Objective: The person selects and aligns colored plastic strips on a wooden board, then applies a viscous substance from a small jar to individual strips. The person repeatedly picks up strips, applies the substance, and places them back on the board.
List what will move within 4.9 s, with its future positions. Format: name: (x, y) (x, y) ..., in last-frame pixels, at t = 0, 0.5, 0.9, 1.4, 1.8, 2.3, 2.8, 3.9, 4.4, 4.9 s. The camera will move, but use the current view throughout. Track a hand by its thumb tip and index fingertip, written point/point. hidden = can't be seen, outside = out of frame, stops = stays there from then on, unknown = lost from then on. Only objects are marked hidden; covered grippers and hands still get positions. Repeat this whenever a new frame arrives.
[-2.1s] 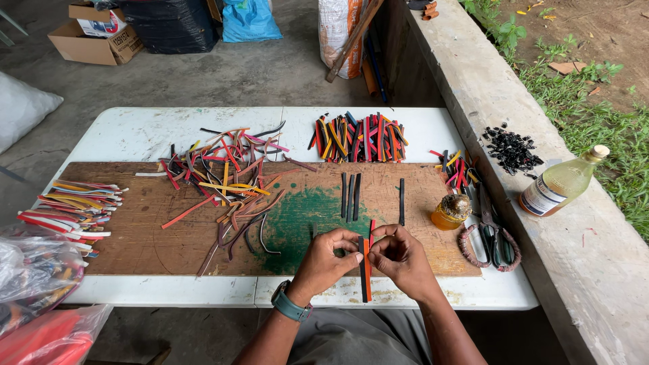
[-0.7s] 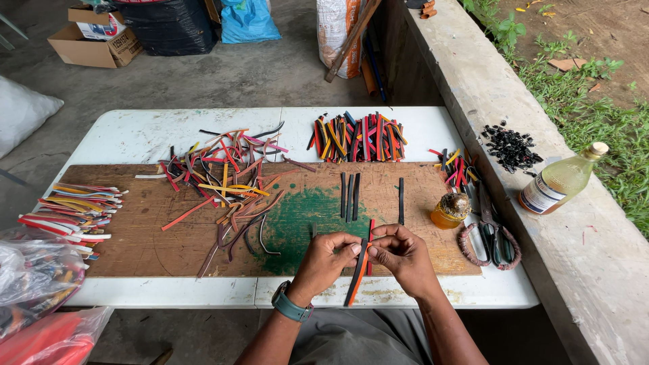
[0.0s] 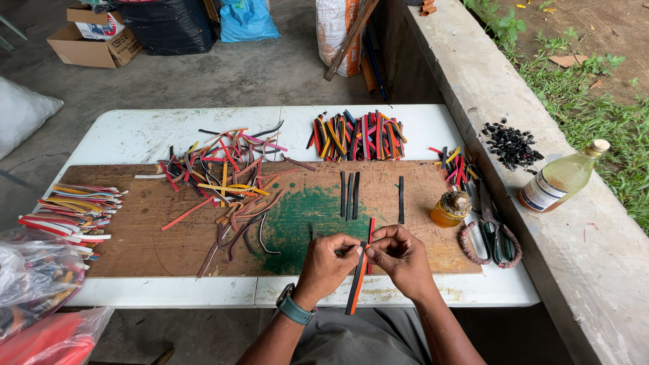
black and orange strip: (357, 280) (363, 285) (363, 285) (401, 266) (402, 257) (400, 252) (401, 252) (350, 125) stops
left hand: (360, 249)/(359, 245) (362, 248)/(363, 246) (364, 250)/(365, 247) (399, 260)/(390, 229) (395, 285)/(396, 277) (402, 291)/(400, 278) (406, 302)/(406, 289) (321, 189)/(319, 179) (282, 247)/(279, 241) (331, 229)/(330, 226)
right hand: (371, 250)/(375, 237) (376, 249)/(380, 239) (377, 250)/(382, 240) (403, 239)/(407, 228) (406, 261)/(404, 243) (405, 258)/(403, 239) (403, 251)/(400, 234) (409, 248)/(410, 242) (401, 224)/(405, 217) (406, 232)/(409, 228)

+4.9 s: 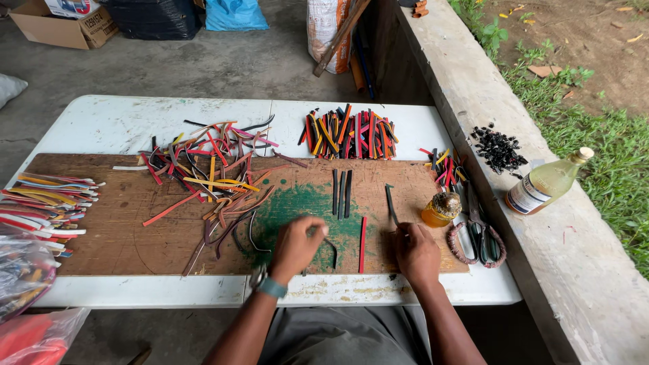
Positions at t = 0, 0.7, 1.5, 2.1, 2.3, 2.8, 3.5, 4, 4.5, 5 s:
flat black strip: (391, 207) (337, 210) (306, 224) (355, 243) (353, 242) (352, 242) (351, 239) (350, 237) (355, 243) (354, 244)
red strip: (362, 244) (366, 244) (387, 219) (358, 237) stops
left hand: (326, 228)/(324, 225) (339, 228)/(342, 226) (310, 243)/(304, 223) (350, 260)/(357, 227) (349, 259)/(355, 224) (348, 258)/(353, 223) (348, 259)/(349, 219) (348, 260)/(347, 218) (353, 261)/(351, 220) (351, 254)/(351, 229)
right hand: (399, 233)/(402, 229) (375, 245)/(367, 232) (379, 228)/(378, 224) (360, 256)/(357, 236) (358, 257)/(355, 236) (358, 257)/(355, 237) (358, 264)/(355, 236) (358, 267)/(359, 236) (357, 265)/(363, 232) (362, 260)/(366, 233)

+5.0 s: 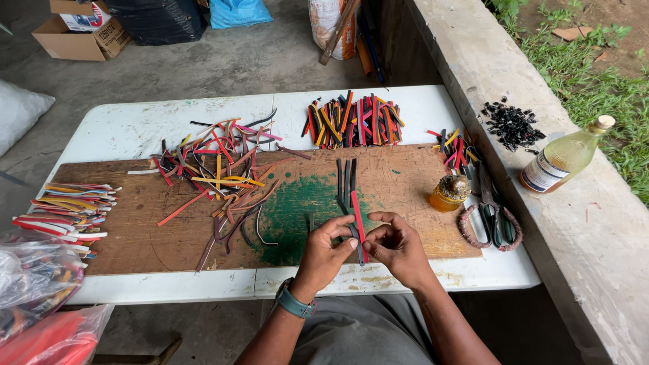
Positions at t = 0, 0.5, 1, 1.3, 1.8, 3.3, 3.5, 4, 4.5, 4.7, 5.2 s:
flat black strip: (354, 230) (352, 227) (352, 222) (355, 221) (359, 231) (360, 249) (363, 252) (364, 252) (364, 258) stops
red strip: (360, 225) (366, 223) (368, 220) (364, 222) (364, 229) (365, 248) (368, 251) (369, 252) (369, 259) stops
left hand: (356, 241)/(355, 216) (356, 238)/(348, 206) (355, 236)/(343, 212) (356, 238)/(345, 213) (359, 244)/(354, 221) (361, 238)/(357, 225) (361, 239)/(360, 226) (359, 232)/(361, 225) (365, 236)/(367, 229) (364, 229)/(367, 230) (364, 231)/(365, 231)
right hand: (367, 247)/(371, 219) (370, 243)/(376, 225) (369, 240)/(378, 230) (367, 241)/(376, 233) (364, 247)/(372, 237) (367, 248)/(372, 232) (370, 240)/(377, 223) (371, 237)/(381, 228) (375, 235)/(379, 217) stops

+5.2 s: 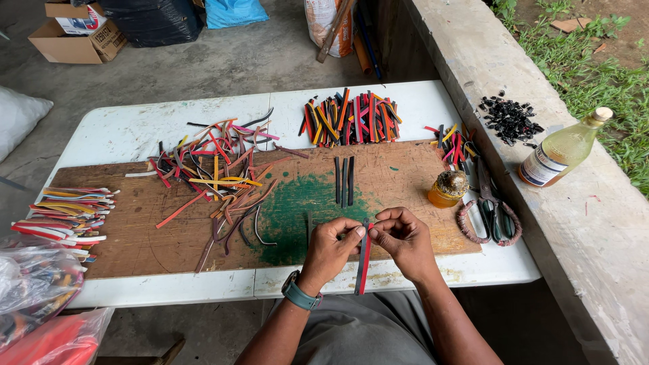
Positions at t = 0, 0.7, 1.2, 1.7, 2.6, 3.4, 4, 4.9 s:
flat black strip: (361, 258) (363, 262) (372, 244) (372, 237) (380, 225) (375, 215) (374, 210) (381, 222)
red strip: (366, 259) (366, 263) (377, 245) (377, 238) (383, 223) (378, 213) (377, 208) (385, 221)
left hand: (363, 228)/(364, 229) (370, 232)/(363, 235) (382, 220)/(379, 224) (379, 225)/(377, 219) (380, 235)/(374, 225) (406, 275)/(401, 246) (403, 273)/(396, 252) (401, 263)/(405, 256)
right hand: (373, 233)/(379, 219) (378, 237)/(377, 217) (389, 226)/(396, 207) (388, 233)/(395, 209) (398, 240)/(401, 220) (381, 238)/(380, 209) (374, 226)/(376, 199) (407, 216)/(410, 196)

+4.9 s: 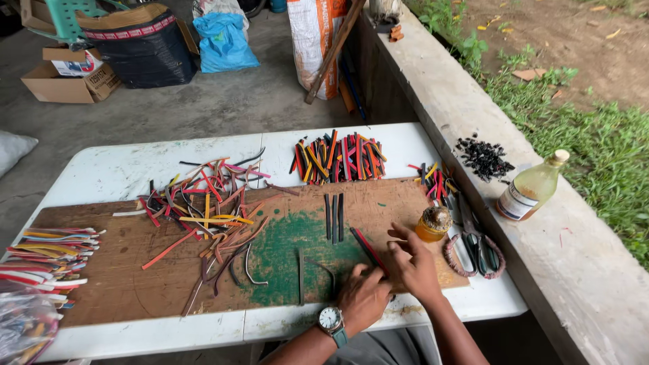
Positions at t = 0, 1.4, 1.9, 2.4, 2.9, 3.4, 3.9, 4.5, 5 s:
flat black strip: (367, 252) (321, 156) stops
red strip: (371, 251) (324, 155) stops
curved dark gray strip: hidden hidden (353, 224) (345, 212) (309, 266) (292, 272) (289, 271) (299, 269) (283, 271)
left hand: (389, 294)/(392, 287) (381, 219)/(381, 219) (314, 163)/(321, 156) (292, 251)/(286, 239) (305, 259)/(303, 252) (291, 271)/(284, 263) (288, 271)/(287, 262) (294, 278)/(292, 257) (279, 273)/(277, 266)
right hand: (393, 247)/(395, 226) (417, 245)/(418, 237) (403, 248)/(406, 240) (358, 235)/(359, 231) (320, 298)/(323, 282) (328, 287)/(329, 275) (331, 283)/(331, 274) (332, 284)/(333, 274) (397, 253)/(433, 230)

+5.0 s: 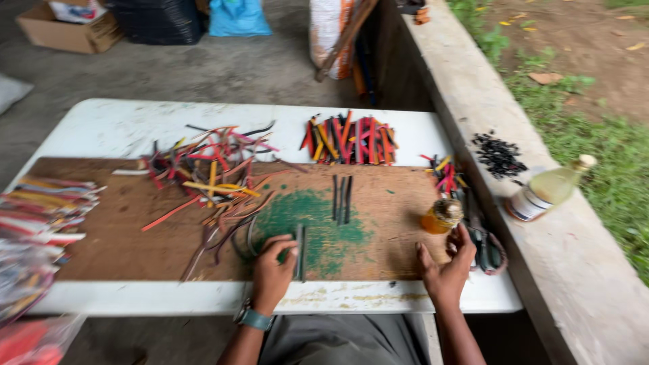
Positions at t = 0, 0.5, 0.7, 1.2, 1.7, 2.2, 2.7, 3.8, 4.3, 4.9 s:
small glass jar of amber glue: (440, 219) (431, 250) (434, 268) (439, 257) (449, 253) (457, 252) (456, 250) (454, 236) (455, 232) (503, 240)
crusty round jar lid: (448, 210) (436, 241) (432, 261) (414, 200) (401, 249) (401, 249) (401, 249) (401, 249) (401, 249) (449, 222)
yellow strip: hidden hidden hidden hidden hidden hidden hidden (253, 146) (408, 230) (463, 199)
tangled pile of colored strips: (212, 176) (212, 176) (212, 176) (212, 176) (212, 176) (227, 176) (249, 191) (254, 196) stops
left hand: (294, 251)/(294, 245) (400, 282)/(399, 242) (437, 277)/(439, 235) (429, 222)/(412, 195) (373, 238)/(367, 214) (202, 162)/(162, 146) (238, 193)/(222, 185) (244, 165)/(244, 160) (402, 262)/(395, 240) (461, 230)/(453, 215)
right hand: (415, 245)/(454, 226) (423, 259)/(436, 236) (422, 279)/(428, 246) (422, 261)/(448, 250) (429, 259)/(444, 241) (436, 259)/(463, 242) (434, 258)/(467, 239) (456, 250)/(461, 227) (463, 241)/(473, 218) (513, 253)/(538, 230)

